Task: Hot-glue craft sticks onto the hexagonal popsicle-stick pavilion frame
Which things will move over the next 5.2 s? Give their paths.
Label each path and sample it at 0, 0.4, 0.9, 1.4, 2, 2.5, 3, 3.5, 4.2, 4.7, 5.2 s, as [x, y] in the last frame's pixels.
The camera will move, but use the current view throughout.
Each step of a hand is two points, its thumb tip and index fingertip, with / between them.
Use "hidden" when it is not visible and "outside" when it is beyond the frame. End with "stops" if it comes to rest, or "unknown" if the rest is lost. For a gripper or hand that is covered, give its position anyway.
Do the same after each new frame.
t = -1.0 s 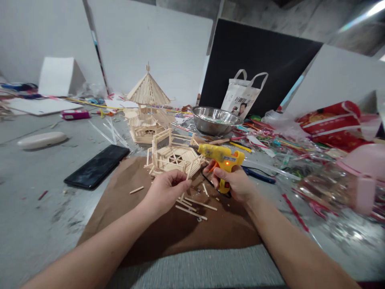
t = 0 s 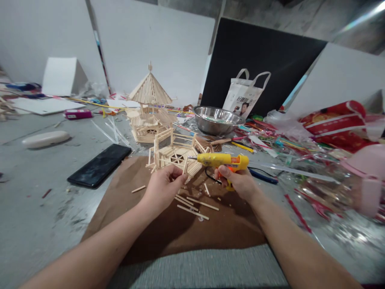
thin wooden craft stick: [183, 173] [184, 172] [183, 172] [184, 172] [183, 172] [184, 171] [183, 172] [183, 171] [183, 170] [183, 170] [177, 166]
left hand: [185, 176]/[182, 180] [185, 176]/[183, 181] [184, 174]/[185, 179] [184, 175]/[182, 179] [185, 176]/[180, 180] [184, 176]/[178, 178] [183, 175]/[178, 178] [184, 174]/[179, 179] [184, 172]/[185, 180] [184, 172]/[186, 182] [180, 163]/[177, 168]

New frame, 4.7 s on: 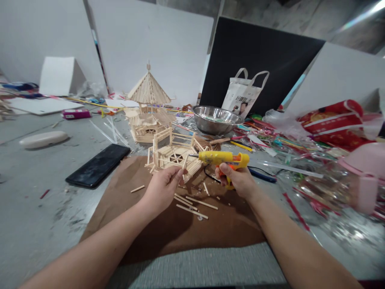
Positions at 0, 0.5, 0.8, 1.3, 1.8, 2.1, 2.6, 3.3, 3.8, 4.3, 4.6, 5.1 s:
yellow hot glue gun: [226, 161] [223, 162] [218, 167] [218, 167] [219, 166] [220, 166] [220, 166] [219, 165] [220, 165] [219, 166] stops
thin wooden craft stick: [182, 169] [176, 165] [168, 160] stops
left hand: [183, 171]/[185, 182] [179, 162]/[176, 167] [172, 158]/[165, 161] [171, 156]/[166, 162] [171, 156]/[168, 163] [170, 156]/[167, 162] [171, 156]/[166, 162] [171, 156]/[168, 161] [171, 156]/[165, 161] stops
right hand: [221, 165]/[220, 174] [217, 167]/[212, 167] [214, 176]/[213, 176] [213, 176]/[214, 178] [213, 173]/[216, 177] stops

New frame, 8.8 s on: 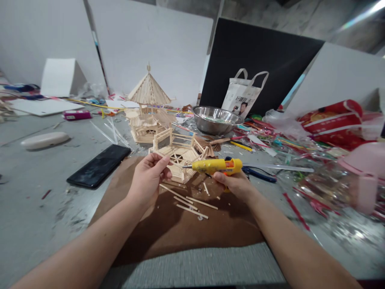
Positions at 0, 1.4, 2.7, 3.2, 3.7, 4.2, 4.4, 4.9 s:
yellow hot glue gun: [218, 166] [215, 147] [218, 150] stops
thin wooden craft stick: [167, 160] [178, 169] [198, 180] [205, 170] [199, 170] [197, 170] stops
left hand: [172, 157]/[166, 163] [181, 165]/[182, 167] [188, 173]/[185, 182] unknown
right hand: [212, 174]/[217, 178] [216, 142]/[216, 145] [202, 173]/[202, 179] [210, 166]/[209, 170] [206, 162]/[208, 167] [204, 159]/[206, 165] [203, 160]/[205, 165] [203, 165]/[204, 168]

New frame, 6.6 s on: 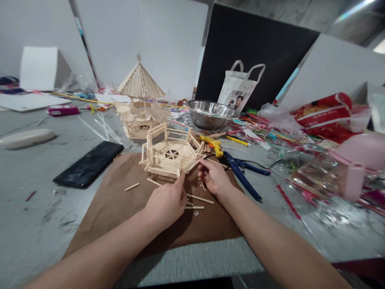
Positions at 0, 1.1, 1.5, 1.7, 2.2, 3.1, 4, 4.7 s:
left hand: [182, 193]/[184, 174] [182, 192]/[184, 176] [182, 192]/[184, 175] [182, 192]/[184, 185] [181, 192]/[185, 180] [194, 144]/[195, 142] [202, 154]/[201, 157] [202, 153]/[204, 157]

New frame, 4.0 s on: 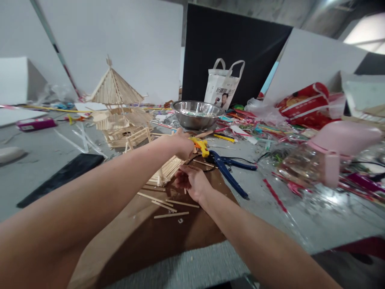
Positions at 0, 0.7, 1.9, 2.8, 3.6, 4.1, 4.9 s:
left hand: [186, 157]/[185, 160] [185, 156]/[188, 159] [175, 173]/[171, 176] [171, 173]/[170, 178] [171, 173]/[169, 177] stops
right hand: [181, 166]/[180, 169] [180, 166]/[179, 169] [178, 167]/[178, 170] [188, 166]/[185, 160] stops

